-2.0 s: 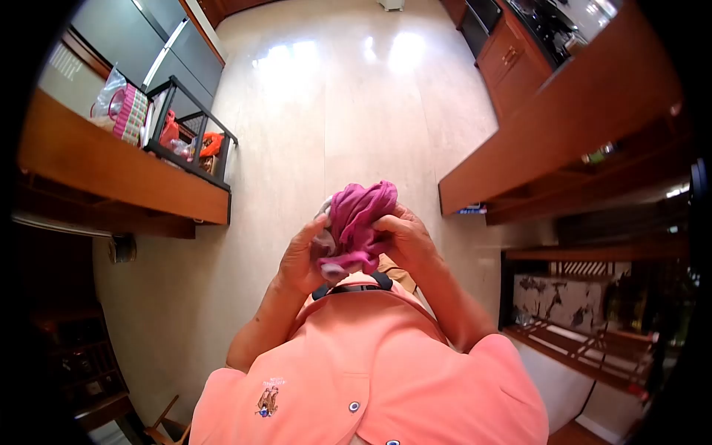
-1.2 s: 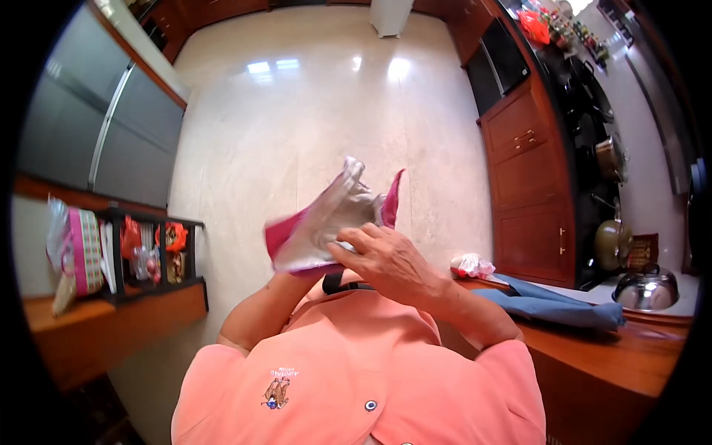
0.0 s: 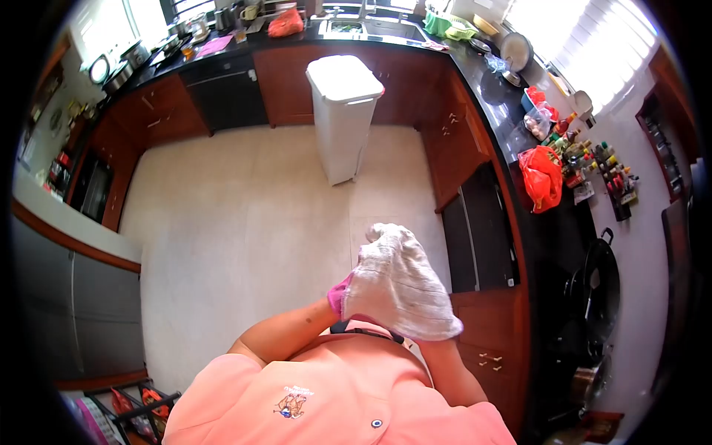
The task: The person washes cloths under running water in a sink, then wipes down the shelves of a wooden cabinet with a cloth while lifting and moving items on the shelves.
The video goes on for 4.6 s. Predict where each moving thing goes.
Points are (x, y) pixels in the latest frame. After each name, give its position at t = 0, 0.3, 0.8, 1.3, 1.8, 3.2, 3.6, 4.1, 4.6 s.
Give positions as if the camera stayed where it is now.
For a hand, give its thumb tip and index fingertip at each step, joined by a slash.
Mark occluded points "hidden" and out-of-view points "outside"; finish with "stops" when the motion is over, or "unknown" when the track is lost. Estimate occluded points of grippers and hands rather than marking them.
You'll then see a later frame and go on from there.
pink and white cloths: (395, 284) (444, 187) (484, 70) (461, 41) (442, 24) (420, 19) (406, 8) outside (357, 8)
left hand: (387, 265)/(399, 255) (422, 180)/(430, 177) (411, 109)/(411, 114) (413, 54)/(413, 58) (402, 31)/(402, 34) (379, 48)/(379, 47) (375, 9)/(375, 9) (338, 6)/(340, 5) (341, 6)/(342, 3)
right hand: (430, 269)/(416, 258) (476, 168)/(464, 160) (486, 68)/(479, 66) (462, 40)/(460, 39) (441, 23)/(440, 22) (413, 20)/(416, 19) (396, 9)/(397, 10) outside (352, 8)/(352, 7)

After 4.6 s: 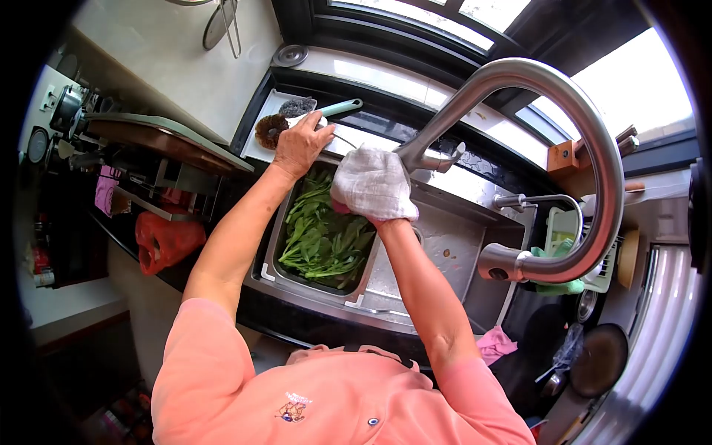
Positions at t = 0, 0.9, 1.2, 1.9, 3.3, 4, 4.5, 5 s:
pink and white cloths: (373, 185) (368, 171) (380, 195) (474, 353) (412, 236) (412, 251) (406, 254) (405, 261)
left hand: (329, 136)/(334, 122) (317, 144)/(323, 122) (318, 146)/(323, 122) (444, 175)/(443, 155) (417, 232)/(421, 232) (413, 252)/(419, 261) (416, 237)/(425, 250) (423, 252)/(427, 258)
right hand: (356, 177)/(358, 172) (349, 163)/(348, 157) (390, 166)/(384, 160) (453, 341)/(461, 325) (427, 228)/(422, 225) (409, 256)/(415, 246) (411, 266)/(410, 258) (406, 266)/(408, 257)

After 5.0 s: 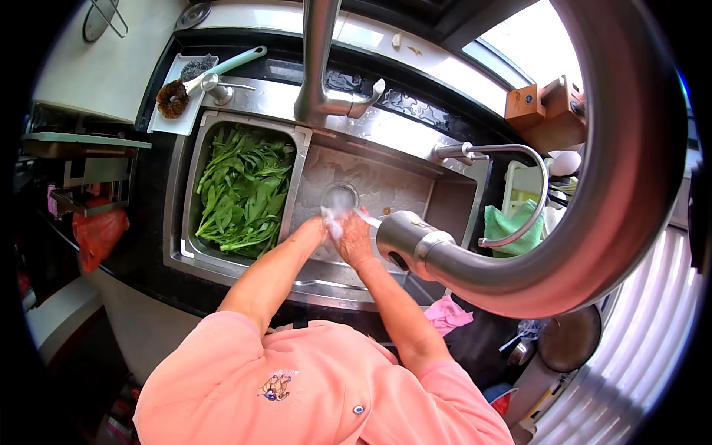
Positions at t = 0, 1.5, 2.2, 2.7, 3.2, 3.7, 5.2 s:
pink and white cloths: (333, 224) hidden (334, 201) (333, 205) (332, 211) hidden (384, 269)
left hand: (354, 212)/(360, 219) (332, 174)/(341, 183) (350, 203)/(349, 206) (339, 181)/(349, 182) (342, 187)/(355, 197) (357, 202)/(361, 209) (384, 276)/(372, 270)
right hand: (331, 230)/(333, 220) (341, 204)/(342, 193) (357, 198)/(345, 206) (357, 197)/(335, 198) (335, 234)/(332, 215) (355, 193)/(357, 193) (397, 248)/(382, 246)

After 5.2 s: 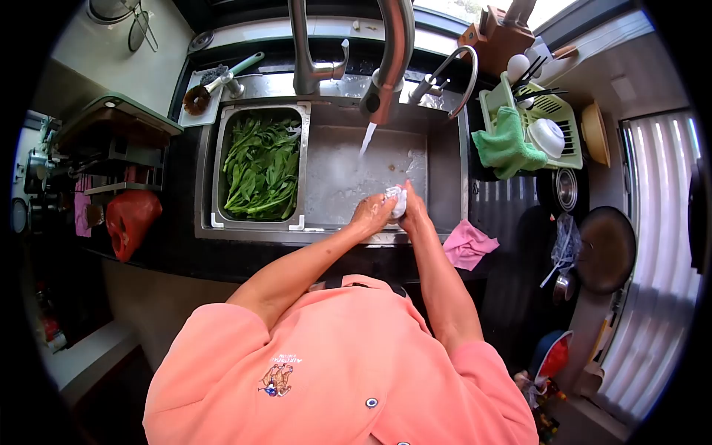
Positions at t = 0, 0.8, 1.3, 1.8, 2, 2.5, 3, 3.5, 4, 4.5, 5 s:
pink and white cloths: (395, 201) (377, 202) (377, 206) (396, 215) (393, 213) (371, 187) (342, 151) (371, 157) (332, 156) (339, 146) (346, 158)
left hand: (394, 199)/(384, 203) (373, 197)/(376, 183) (381, 204)/(387, 192) (370, 203)/(386, 194) (373, 192)/(386, 200) (347, 175)/(357, 177) (350, 146)/(352, 147) (346, 149)/(352, 151) (358, 161)/(355, 159) (379, 157)/(361, 141) (368, 134)/(377, 135)
right hand: (403, 183)/(390, 186) (398, 200)/(391, 191) (404, 202)/(398, 194) (445, 188)/(429, 189) (441, 177)/(426, 184) (402, 150)/(396, 150) (343, 130)/(345, 134) (335, 152)/(366, 135) (338, 140)/(337, 153) (334, 143)/(337, 148) (354, 162)/(356, 156)

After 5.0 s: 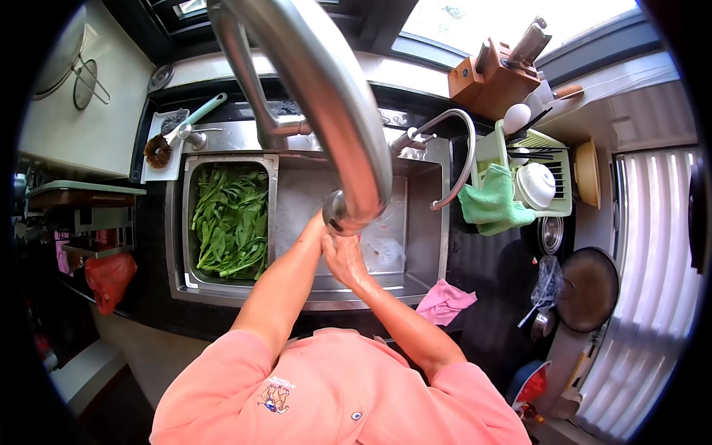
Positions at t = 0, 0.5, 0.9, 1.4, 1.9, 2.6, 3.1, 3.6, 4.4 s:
pink and white cloths: (319, 213) (327, 229) (334, 242) (325, 215) (325, 227) (324, 245) (328, 221) (337, 248) hidden
left hand: (342, 187)/(352, 188) (353, 231)/(349, 224) (331, 224)/(330, 220) (319, 204)/(333, 211) (336, 226)/(333, 229) (339, 225)/(346, 233) (325, 214)/(335, 223) (347, 227)/(355, 237) (339, 241)/(344, 249)
right hand: (324, 235)/(327, 225) (328, 226)/(332, 220) (336, 215)/(312, 231) (314, 228)/(317, 211) (318, 213)/(323, 215) (326, 267)/(318, 254) (332, 209)/(333, 216) (332, 267)/(326, 252) (335, 229)/(336, 240)

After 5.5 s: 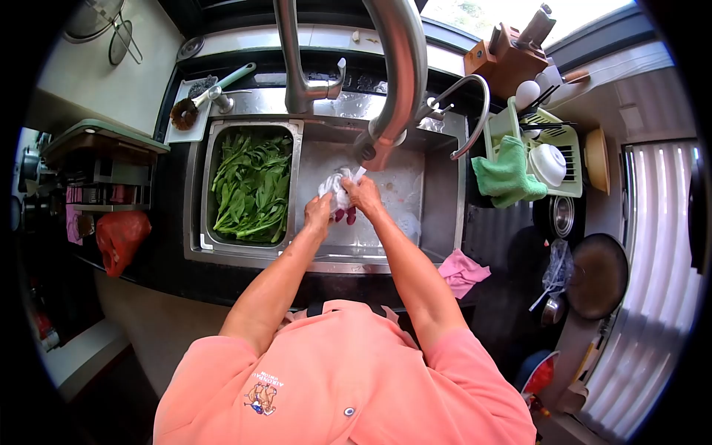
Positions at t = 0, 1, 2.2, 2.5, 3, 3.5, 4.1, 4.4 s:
pink and white cloths: (339, 195) (349, 202) (341, 183) (352, 182) (369, 181) (342, 201) (342, 194) (358, 182)
left hand: (332, 191)/(329, 192) (336, 184)/(337, 186) (389, 209)/(371, 183) (341, 159)/(353, 167) (360, 162)/(370, 165) (349, 197)/(347, 197) (331, 173)/(340, 178) (355, 187)/(349, 192)
right hand: (346, 180)/(348, 187) (352, 178)/(348, 182) (345, 157)/(352, 156) (346, 174)/(355, 169) (315, 222)/(324, 200) (354, 180)/(344, 190) (351, 173)/(335, 175) (357, 176)/(349, 183)

